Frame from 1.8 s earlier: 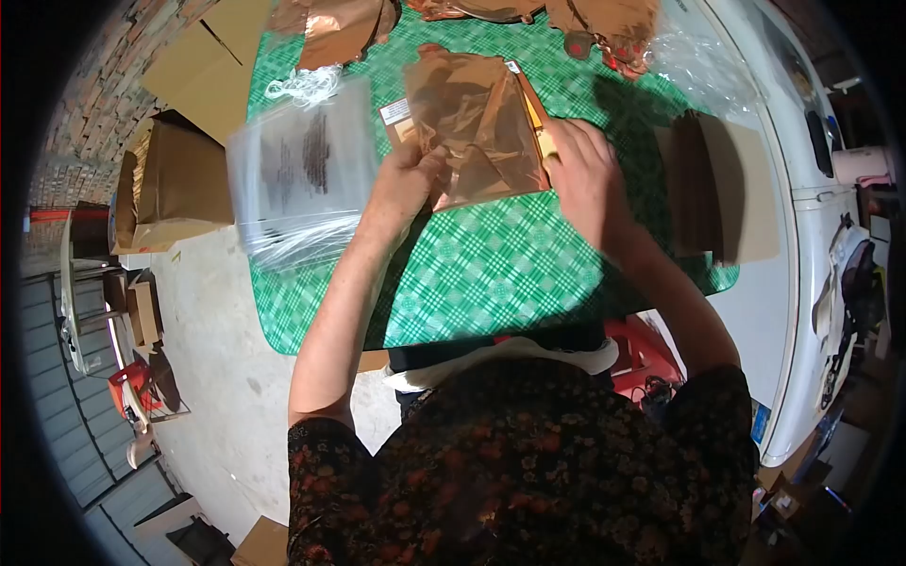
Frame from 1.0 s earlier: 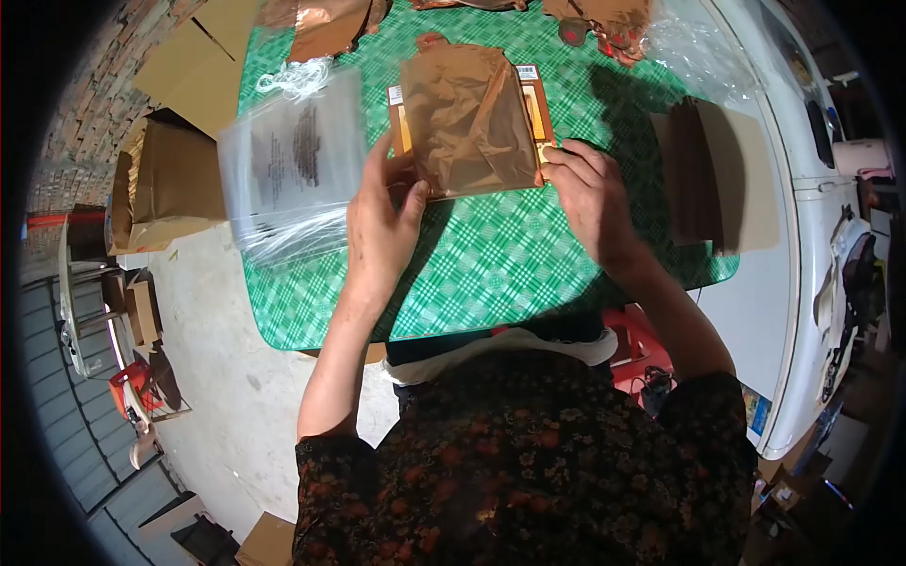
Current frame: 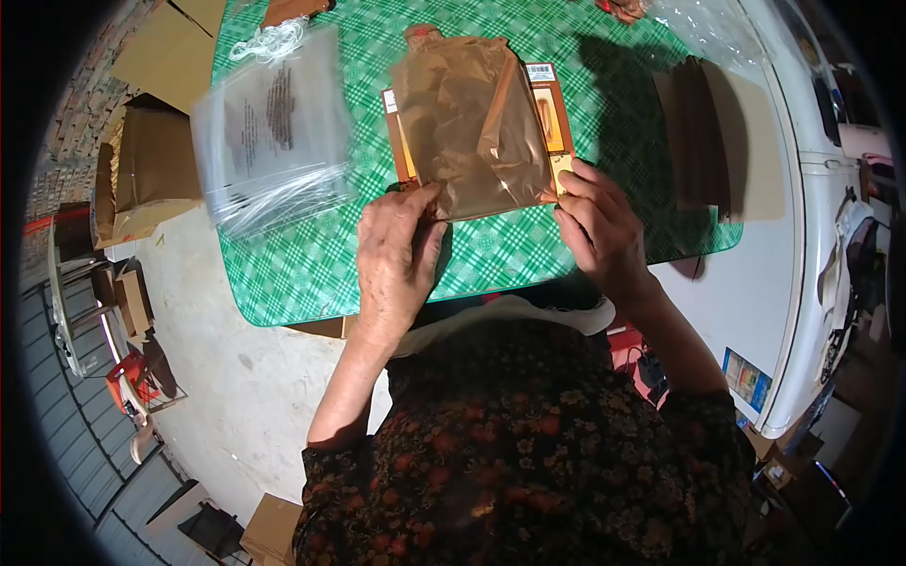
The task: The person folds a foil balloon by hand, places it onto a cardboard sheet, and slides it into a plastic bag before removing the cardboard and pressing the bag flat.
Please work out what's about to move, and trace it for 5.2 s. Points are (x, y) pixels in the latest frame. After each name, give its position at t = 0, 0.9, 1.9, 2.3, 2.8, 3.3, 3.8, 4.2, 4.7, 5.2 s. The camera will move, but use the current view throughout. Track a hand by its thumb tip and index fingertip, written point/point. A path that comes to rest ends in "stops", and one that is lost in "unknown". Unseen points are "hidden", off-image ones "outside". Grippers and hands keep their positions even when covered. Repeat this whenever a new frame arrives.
copper foil balloon: (467, 127) (476, 124) (488, 118) (492, 114) (494, 108) (486, 94) (483, 94) (487, 130) (486, 108) (491, 112)
printed cardboard sheet: (549, 127) (553, 131) (558, 127) (559, 124) (560, 117) (412, 135) stops
left hand: (435, 229)/(434, 187) (458, 212)/(443, 155) (446, 134)/(453, 103) (449, 127)/(449, 83) (451, 137)/(455, 89) (470, 132)/(455, 84) (528, 210)/(488, 131) (530, 216)/(501, 148) (529, 215)/(508, 140) unknown
right hand: (560, 215)/(565, 202) (560, 213)/(568, 208) (565, 208)/(569, 205) (565, 210)/(567, 205) (555, 206)/(557, 187) (507, 223)/(506, 143) (525, 194)/(508, 138) (473, 124)/(435, 78) (453, 28)/outside (470, 75)/(493, 47)

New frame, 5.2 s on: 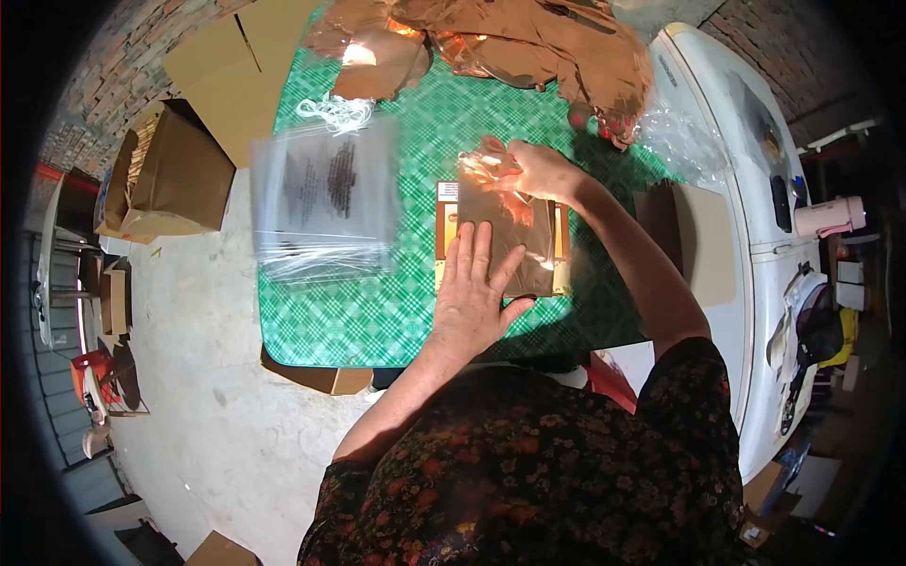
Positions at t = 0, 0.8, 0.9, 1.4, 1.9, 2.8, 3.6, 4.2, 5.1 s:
copper foil balloon: (507, 219) (490, 239) (498, 250) (505, 280) (509, 287) (506, 309) (526, 306) (529, 302) (526, 324)
printed cardboard sheet: (447, 231) (454, 214) (507, 233) (556, 267) (564, 266) (567, 243) (561, 275) (556, 327) (521, 221)
right hand: (497, 188)/(516, 165) (526, 264)/(527, 248) (521, 303)/(522, 290) (511, 345)/(513, 339) (523, 352)/(523, 341) (518, 325)/(540, 267) (554, 350)/(563, 312) (567, 365)/(571, 368) (573, 182)/(584, 173)

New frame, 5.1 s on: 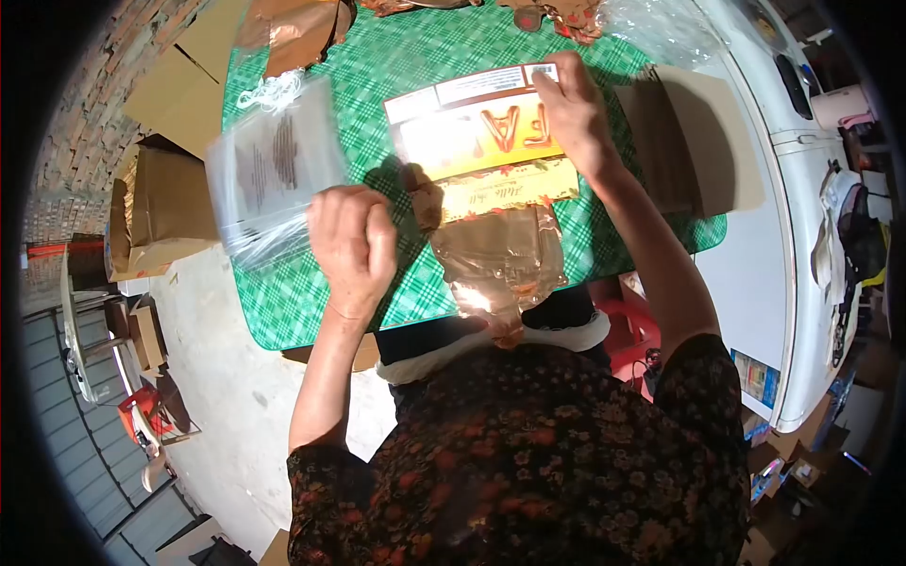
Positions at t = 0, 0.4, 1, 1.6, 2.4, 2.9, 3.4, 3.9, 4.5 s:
copper foil balloon: (497, 258) (498, 268) (488, 258) (492, 181) (487, 177) (490, 170) (484, 177) (478, 157) (475, 160)
printed cardboard sheet: (478, 141) (478, 157) (481, 159) (449, 140) (426, 151) stops
left hand: (377, 207)/(382, 204) (469, 207)/(480, 175) (465, 193)/(471, 177) (456, 194)/(445, 205) (453, 191)/(435, 151) (524, 250)/(511, 181) stops
right hand: (529, 84)/(539, 71) (536, 223)/(536, 167) (533, 264)/(524, 253) (503, 128)/(487, 136) (527, 179)/(540, 173) (525, 164)/(528, 153) (491, 151)/(478, 122) (486, 158)/(470, 116) (480, 154)/(457, 121)

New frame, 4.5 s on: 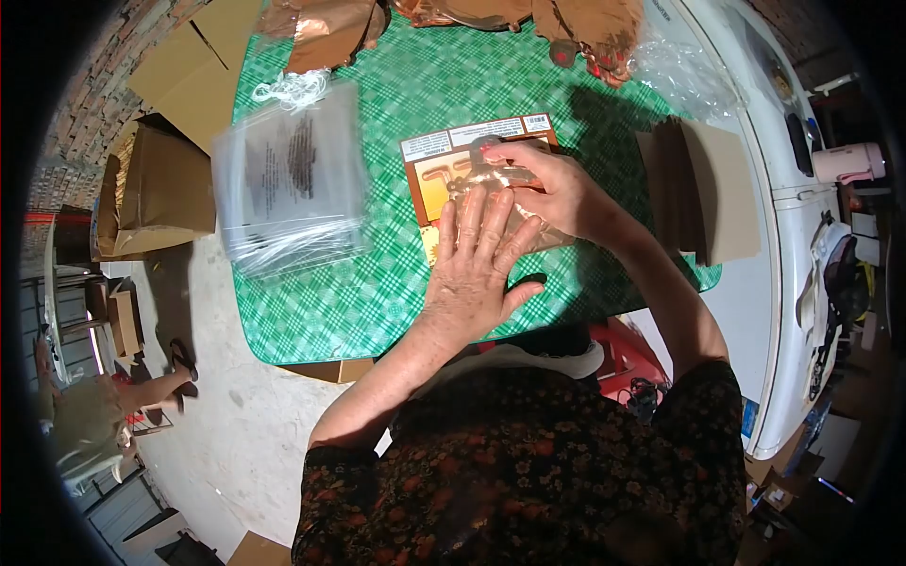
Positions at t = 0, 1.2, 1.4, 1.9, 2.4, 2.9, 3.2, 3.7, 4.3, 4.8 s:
copper foil balloon: (507, 195) (507, 215) (518, 218) (532, 220) (526, 209) (507, 235) (505, 228) (507, 235) (468, 176) (345, 247)
printed cardboard sheet: (444, 178) (457, 173) (459, 171) (458, 164) (537, 107) (599, 219) (609, 279) (588, 299) (553, 281) (498, 251)
left hand: (538, 289)/(536, 217) (541, 283)/(525, 214) (539, 277)/(521, 211) (546, 240)/(520, 168) (536, 242)/(512, 187) (504, 211)/(506, 159) (496, 218)/(475, 184) (505, 221)/(486, 201) (448, 155)/(431, 154) (302, 253)/(298, 260)
right hand: (511, 189)/(492, 153) (495, 178)/(490, 150) (495, 174)/(486, 135) (501, 167)/(493, 119) (575, 60)/(566, 59) (666, 244)/(670, 238) (656, 309)/(664, 314) (639, 329)/(643, 330) (610, 314)/(608, 311) (489, 185)/(462, 172)

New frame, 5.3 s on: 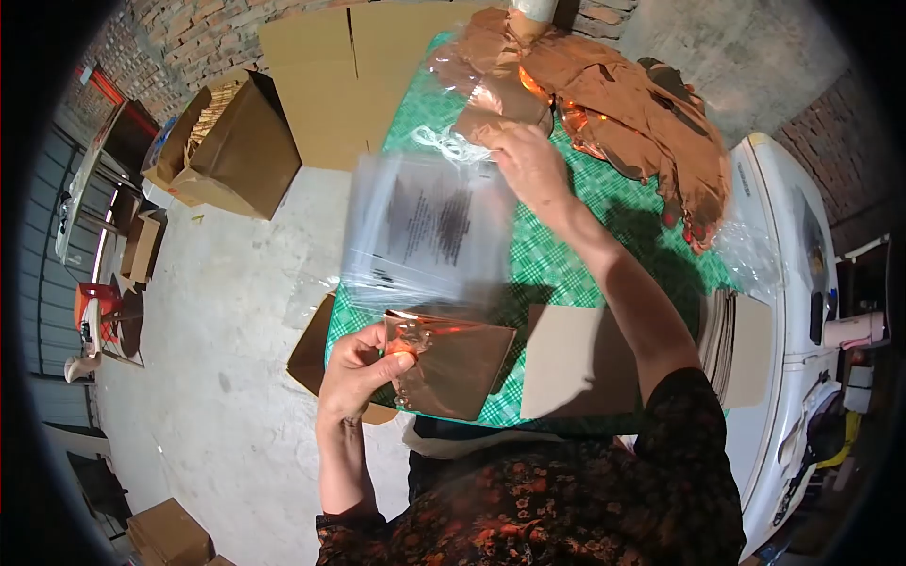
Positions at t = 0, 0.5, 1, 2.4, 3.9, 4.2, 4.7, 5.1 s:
copper foil balloon: (447, 365) (479, 344) (555, 332) (592, 374) (596, 377) stops
small white string bundle: (477, 153) (621, 319) (623, 372) (591, 339) hidden hidden hidden hidden
left hand: (412, 352)/(406, 349) (439, 335)/(430, 323) (518, 336)/(510, 322) (586, 414)/(589, 411) (600, 392)/(611, 353) stops
right hand: (489, 156)/(495, 148) (641, 324)/(640, 317) (646, 379)/(648, 368) (636, 393)/(638, 383) (609, 326)/(609, 313) (613, 325)/(609, 316) (606, 330)/(606, 320) (605, 326)/(606, 317)

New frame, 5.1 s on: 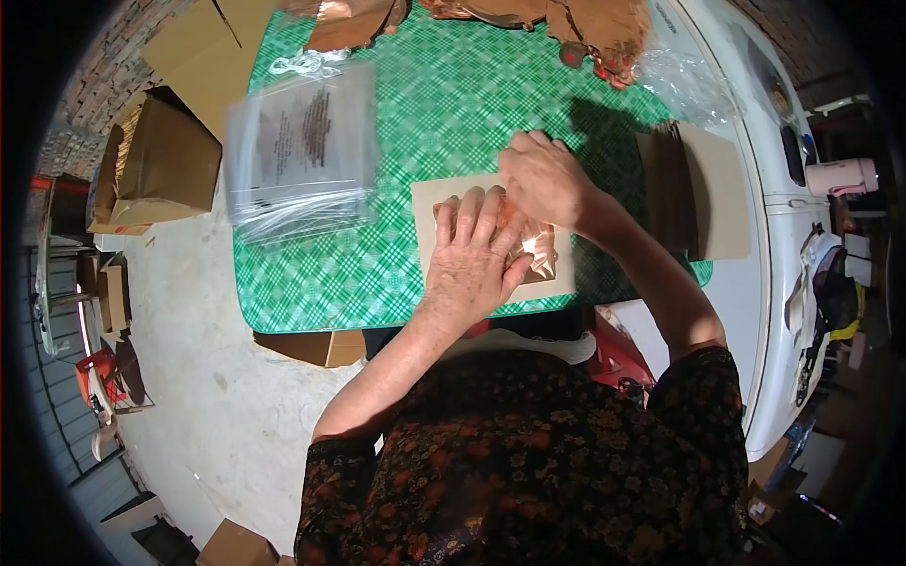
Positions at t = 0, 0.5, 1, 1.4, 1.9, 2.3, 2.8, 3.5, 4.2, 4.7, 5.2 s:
copper foil balloon: (517, 243) (523, 254) (524, 290) (523, 298) (525, 299) (525, 299) (528, 275) (508, 204) (489, 208) (502, 195) (482, 207)
printed cardboard sheet: (491, 238) (495, 249) (496, 283) (495, 290) (496, 291) (497, 292) (505, 273) (500, 202) (493, 208) stops
left hand: (527, 259)/(520, 209) (527, 274)/(532, 217) (528, 314)/(529, 264) (524, 322)/(529, 271) (524, 321)/(531, 271) (522, 320)/(532, 271) (530, 296)/(528, 246) (513, 227)/(512, 174) (428, 152)/(428, 109) (530, 217)/(509, 163) (407, 180)/(422, 145)
right hand: (513, 182)/(511, 171) (554, 192)/(541, 184) (543, 241)/(537, 230) (554, 248)/(552, 235) (584, 263)/(581, 246) (581, 329)/(586, 316) (554, 316)/(556, 321) (501, 253)/(525, 183) (494, 254)/(528, 183) (508, 237)/(533, 177) (482, 268)/(486, 186)

